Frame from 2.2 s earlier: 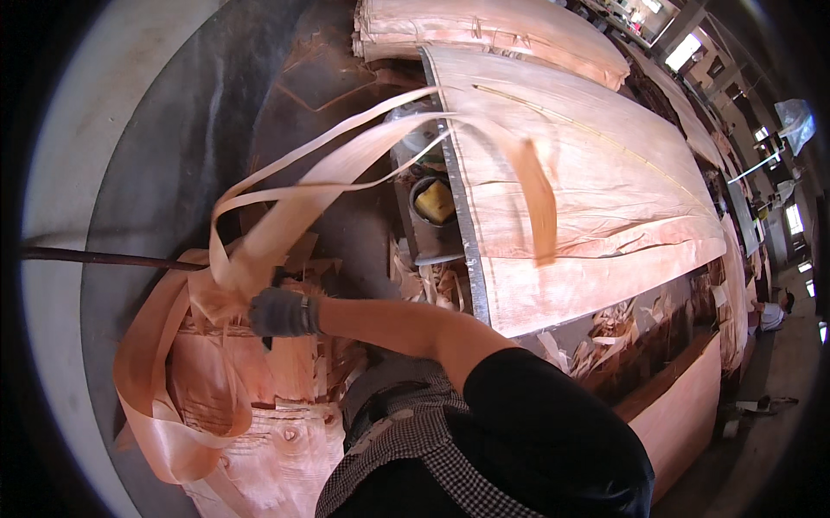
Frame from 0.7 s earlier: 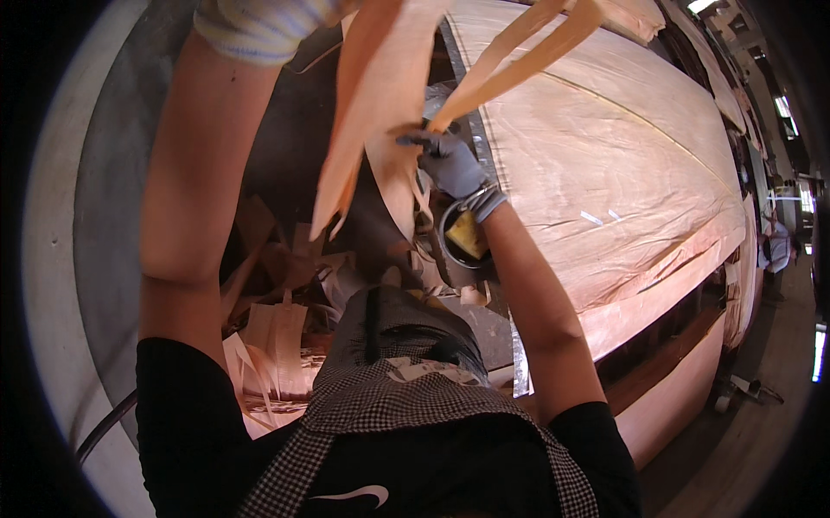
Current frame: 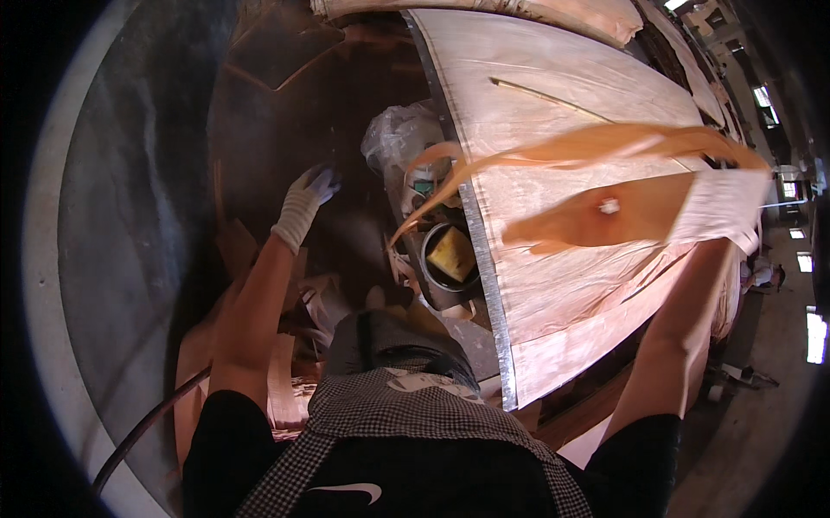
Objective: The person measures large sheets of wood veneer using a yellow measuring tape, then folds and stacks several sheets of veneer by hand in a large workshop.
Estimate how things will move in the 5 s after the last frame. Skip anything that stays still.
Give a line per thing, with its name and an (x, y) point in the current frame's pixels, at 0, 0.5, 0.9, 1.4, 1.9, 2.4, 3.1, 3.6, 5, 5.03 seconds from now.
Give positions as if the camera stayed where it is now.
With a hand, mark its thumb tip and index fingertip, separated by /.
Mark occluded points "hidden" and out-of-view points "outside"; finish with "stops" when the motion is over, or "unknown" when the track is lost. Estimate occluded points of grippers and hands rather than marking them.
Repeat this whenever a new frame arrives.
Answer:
bunch of curled veneer strips: (622, 188) (553, 174) (519, 160) stops
strip of white paper tape: hidden hidden hidden (370, 155) (354, 204) (405, 235) (448, 332) (521, 413) hidden hidden
small dark knife: (556, 186) (606, 193) (566, 201) (494, 217) (401, 238) hidden hidden hidden hidden hidden
left hand: (327, 171)/(333, 165) (442, 230)/(427, 193) (445, 196)/(429, 172) (368, 178)/(364, 164) (364, 267)/(374, 264) (406, 262)/(416, 256) (424, 270)/(435, 265) (507, 416)/(518, 402) (519, 355)/(522, 337) (517, 356)/(520, 337)
right hand: (694, 167)/(693, 159) (605, 214)/(603, 205) (623, 252)/(623, 235) (460, 312)/(458, 297) (387, 228)/(382, 229) (408, 273)/(407, 268) (462, 406)/(464, 408) (506, 426)/(509, 427) (521, 338)/(520, 340) (523, 339)/(521, 340)

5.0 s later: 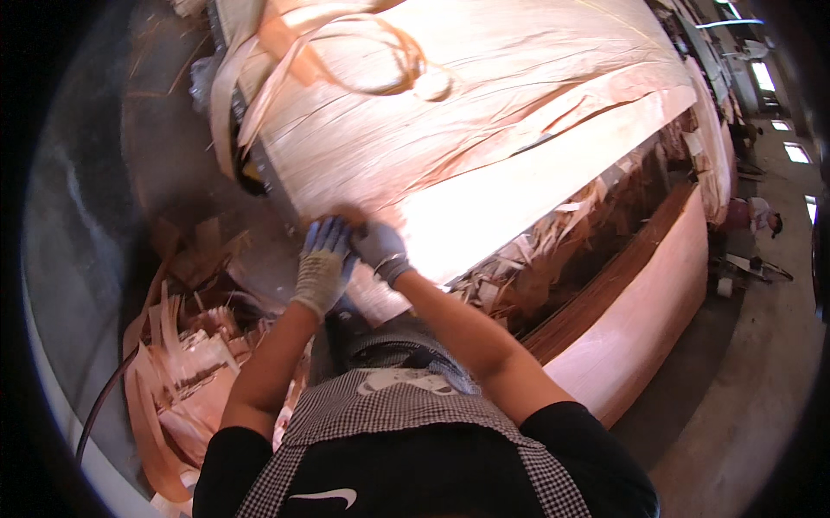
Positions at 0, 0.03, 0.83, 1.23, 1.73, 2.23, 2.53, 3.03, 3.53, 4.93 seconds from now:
strip of white paper tape: hidden hidden (509, 197) (529, 186) (599, 145) (596, 133) (605, 148) (619, 143) (669, 129) (689, 110)
small dark knife: hidden hidden (500, 182) (555, 160) (602, 143) (597, 130) (622, 130) (652, 132) (672, 134) hidden
left hand: (350, 256)/(346, 230) (351, 257)/(346, 231) (485, 188)/(483, 156) (495, 187)/(493, 164) (575, 139)/(571, 112) (586, 131)/(590, 110) (583, 137)/(582, 122) (621, 125)/(619, 113) (657, 119)/(657, 113) (678, 90)/(679, 87)
right hand: (355, 232)/(360, 237) (355, 233)/(360, 236) (500, 167)/(498, 169) (531, 178)/(531, 181) (600, 137)/(596, 140) (594, 120)/(591, 127) (596, 123)/(591, 130) (614, 126)/(611, 126) (671, 126)/(668, 125) (688, 103)/(685, 105)

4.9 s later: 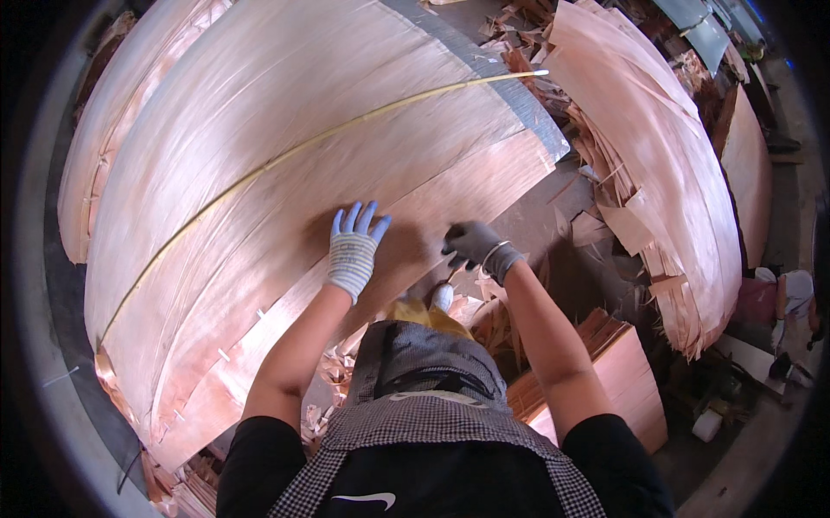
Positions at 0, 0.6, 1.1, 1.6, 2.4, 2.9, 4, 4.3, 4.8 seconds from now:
strip of white paper tape: (454, 265) (427, 191) (505, 149) (564, 146) (334, 378) (247, 432) (160, 433) stops
small dark knife: hidden (444, 202) (519, 168) hidden hidden (245, 426) (172, 440) stops
left hand: (372, 236)/(384, 218) (418, 221)/(416, 193) (482, 172)/(483, 146) (532, 148)/(525, 138) unknown
right hand: (447, 242)/(445, 246) (441, 193)/(442, 195) (515, 154)/(510, 154) (559, 164)/(558, 168) (339, 376)/(340, 375) (247, 430)/(248, 429) (160, 434)/(162, 432) stops

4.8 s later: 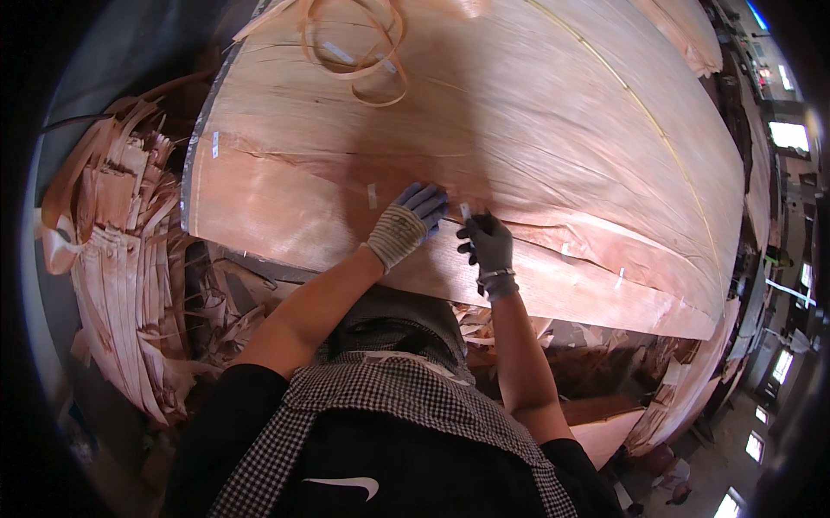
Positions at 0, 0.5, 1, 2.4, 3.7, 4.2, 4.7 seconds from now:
bunch of curled veneer strips: (353, 36) (353, 36) (353, 36) (353, 36) outside (354, 12) (284, 63)
small dark knife: (482, 246) (473, 232) hidden hidden hidden hidden (167, 88)
left hand: (433, 229)/(443, 209) (437, 225)/(453, 213) (447, 249)/(461, 231) (197, 255)/(192, 238) outside outside (179, 41)/(187, 41)
right hand: (470, 221)/(468, 222) (460, 220)/(461, 228) (487, 239)/(493, 239) (317, 140)/(328, 138) (239, 152)/(247, 150) (188, 84)/(201, 84) (182, 71)/(187, 76)

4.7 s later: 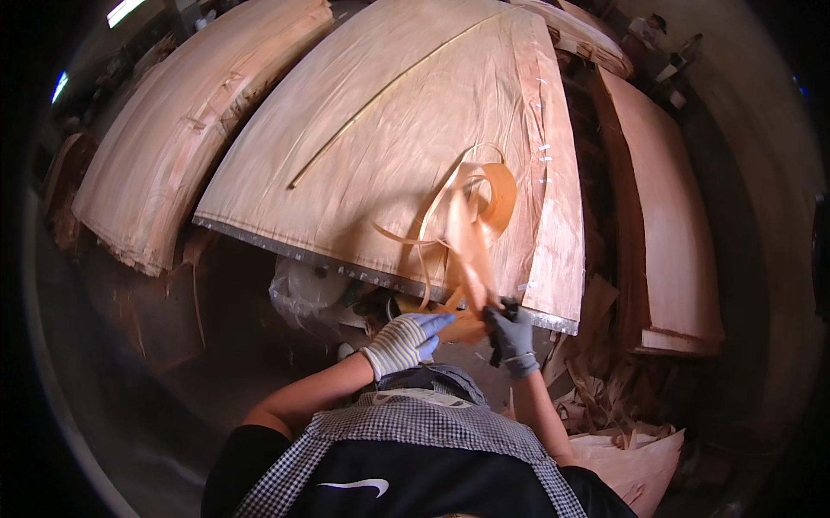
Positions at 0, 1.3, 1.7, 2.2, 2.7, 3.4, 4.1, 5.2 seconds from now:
bunch of curled veneer strips: (469, 233) (395, 307) (383, 318) (391, 345) (240, 296) hidden hidden hidden
large veneer sheet: (415, 162) (415, 162) (415, 162) (415, 162) (415, 162) (415, 162) (431, 137) (483, 165)
long thin yellow bamboo stick: (383, 91) (398, 99) (431, 135) (480, 168) (480, 168) (250, 244) (263, 198) (504, 189)
small dark knife: (499, 330) hidden hidden hidden hidden hidden hidden (505, 352)
left hand: (440, 337)/(451, 316) (306, 192)/(306, 189) (368, 248)/(371, 247) (375, 285)/(381, 275) (167, 356)/(161, 358) (192, 178)/(191, 160) (259, 187)/(266, 187) (341, 219)/(345, 224)
right hand: (489, 309)/(491, 306) (348, 362)/(353, 360) (425, 337)/(423, 333) (444, 326)/(441, 326) (446, 323)/(453, 324) (296, 382)/(304, 376) (278, 380)/(287, 382) (517, 324)/(504, 329)

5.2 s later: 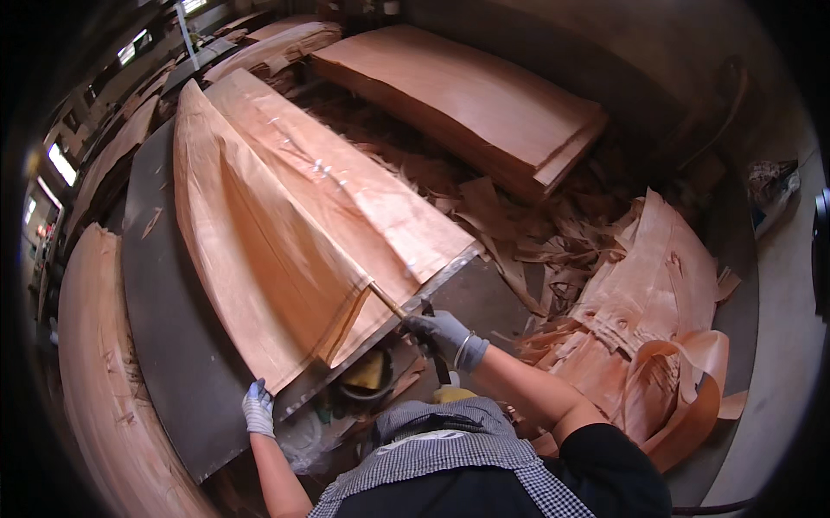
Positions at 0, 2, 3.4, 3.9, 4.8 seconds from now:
large veneer sheet: (298, 227) (494, 85) (498, 126) (507, 149) (510, 149)
left hand: (259, 382)/(266, 381) (534, 175)/(535, 174) (528, 165)/(529, 178) (532, 173)/(530, 180) (535, 176)/(538, 184)
right hand: (415, 314)/(412, 327) (609, 74)/(608, 74) (586, 110)/(587, 112) (586, 118)/(587, 119) (592, 129)/(589, 125)

